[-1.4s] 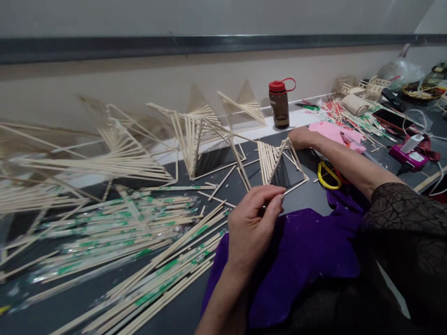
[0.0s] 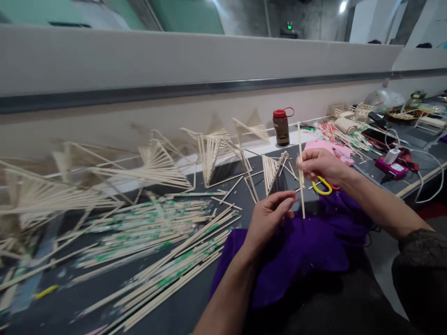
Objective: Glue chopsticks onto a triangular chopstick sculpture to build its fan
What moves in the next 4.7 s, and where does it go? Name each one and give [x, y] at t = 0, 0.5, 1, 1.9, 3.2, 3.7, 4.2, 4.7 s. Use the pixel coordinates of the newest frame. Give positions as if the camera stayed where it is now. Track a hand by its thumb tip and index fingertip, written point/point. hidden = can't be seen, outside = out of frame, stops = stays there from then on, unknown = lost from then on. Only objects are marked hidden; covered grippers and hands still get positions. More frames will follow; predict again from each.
scissors with yellow and red handles: [323, 183] [323, 183] [323, 183] [323, 183] [323, 183] [323, 183] [323, 183] [323, 172]
small bunch of wooden chopsticks: hidden [267, 202] [179, 214] [258, 204] [264, 202] [273, 206] [274, 209] [278, 214]
wooden chopstick: [301, 170] [272, 161] [215, 201] hidden hidden hidden hidden hidden
wooden chopstick: hidden hidden hidden hidden [293, 159] [298, 169] [278, 208] hidden
left hand: [295, 199]/[297, 195] [264, 188]/[264, 190] [197, 208]/[192, 216] [262, 197]/[259, 203] [272, 200]/[267, 204] [284, 202]/[282, 200] [290, 204]/[288, 206] [283, 197]/[285, 211]
right hand: [297, 167]/[302, 168] [273, 177]/[275, 179] [225, 217]/[232, 218] [287, 160]/[287, 159] [301, 169]/[299, 164] [299, 183]/[303, 189] [288, 220]/[288, 220] [312, 184]/[313, 185]

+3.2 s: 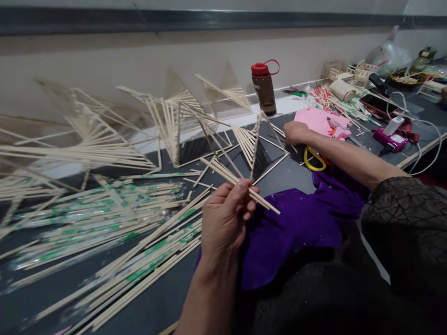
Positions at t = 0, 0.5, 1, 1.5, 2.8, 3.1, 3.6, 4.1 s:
scissors with yellow and red handles: [315, 158] [315, 158] [315, 158] [316, 146] [318, 152] stops
small bunch of wooden chopsticks: [242, 184] [255, 188] [258, 190] [262, 197] [262, 193] [254, 190] [258, 188] [262, 189]
wooden chopstick: [281, 131] [286, 142] [263, 189] hidden hidden hidden hidden hidden
left hand: [252, 182]/[247, 186] [268, 183]/[267, 181] [276, 185]/[275, 186] [267, 177]/[271, 193] [269, 181]/[275, 193] [261, 178]/[264, 203] [268, 184]/[267, 197] [274, 184]/[275, 199]
right hand: [290, 143]/[288, 138] [287, 159]/[292, 167] [275, 202]/[276, 201] [303, 160]/[304, 161] [275, 173]/[273, 175] [246, 170]/[242, 172] [251, 178]/[254, 179] [254, 176]/[263, 180]

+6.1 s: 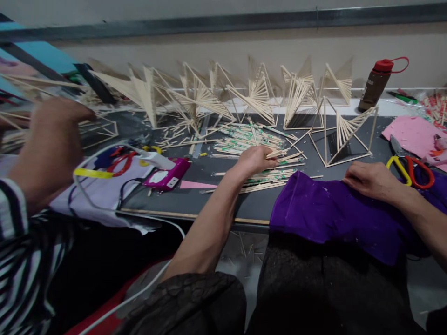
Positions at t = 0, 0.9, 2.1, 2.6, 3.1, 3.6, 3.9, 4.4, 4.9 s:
wooden chopstick: hidden hidden hidden hidden [297, 169] [300, 170] [302, 164] [363, 85] [345, 132]
left hand: [277, 164]/[273, 163] [274, 156]/[276, 155] [323, 215]/[319, 196] [324, 218]/[320, 205] [280, 178]/[280, 176] [291, 173]/[293, 174] [292, 164]/[295, 163] [365, 112]/[369, 113] [363, 141]/[346, 144]
right hand: [345, 178]/[348, 181] [347, 180]/[350, 182] [342, 189]/[337, 181] [329, 207]/[323, 194] [328, 206]/[323, 194] [328, 206]/[323, 194] [329, 206]/[325, 194] [329, 203]/[323, 191] [349, 166]/[346, 168]

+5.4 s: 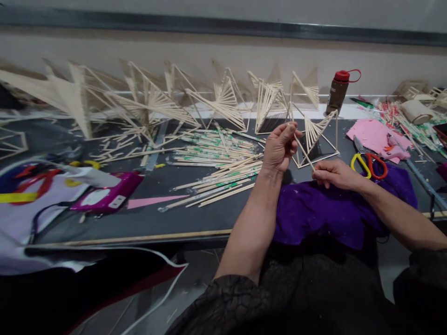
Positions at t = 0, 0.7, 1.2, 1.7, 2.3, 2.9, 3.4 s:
wooden chopstick: [300, 146] [299, 146] [305, 153] [304, 152] [311, 154] [322, 147] [322, 155]
left hand: [297, 120]/[295, 126] [290, 113]/[295, 128] [306, 122]/[303, 133] [306, 126]/[304, 134] [317, 131]/[312, 137] [328, 152]/[326, 151] [330, 158]/[322, 158]
right hand: [313, 174]/[317, 182] [309, 172]/[309, 177] [307, 177]/[311, 181] [305, 176]/[309, 180] [306, 177]/[312, 181] [312, 171]/[314, 181] [339, 141]/[332, 143]

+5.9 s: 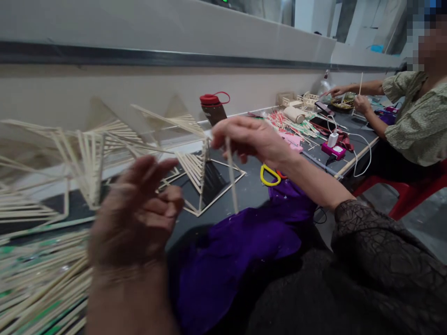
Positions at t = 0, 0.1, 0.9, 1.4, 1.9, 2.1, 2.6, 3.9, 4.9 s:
wooden chopstick: [231, 172] [199, 191] [205, 159] [203, 158] [210, 150] [230, 135] [235, 135] [186, 142] [172, 164]
right hand: [217, 123]/[213, 135] [167, 143]/[168, 152] [195, 124]/[198, 133] [189, 148]/[202, 156] [199, 140]/[208, 149] [220, 123]/[225, 135] [227, 127]/[231, 135] [169, 112]/[179, 115] [150, 134]/[151, 132]

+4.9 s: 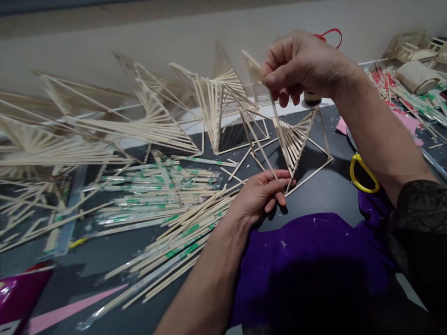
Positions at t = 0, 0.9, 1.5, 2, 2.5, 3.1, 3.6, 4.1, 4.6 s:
wooden chopstick: [279, 132] [278, 149] [278, 155] [280, 153] [281, 154] [284, 156] stops
left hand: [289, 182]/[288, 177] [292, 193]/[291, 189] [294, 188]/[291, 191] stops
right hand: [269, 88]/[272, 86] [268, 116]/[268, 114] [266, 126]/[269, 124] [268, 122]/[272, 122] [272, 119]/[270, 114] [275, 120]/[276, 120] [276, 124]/[275, 123] stops

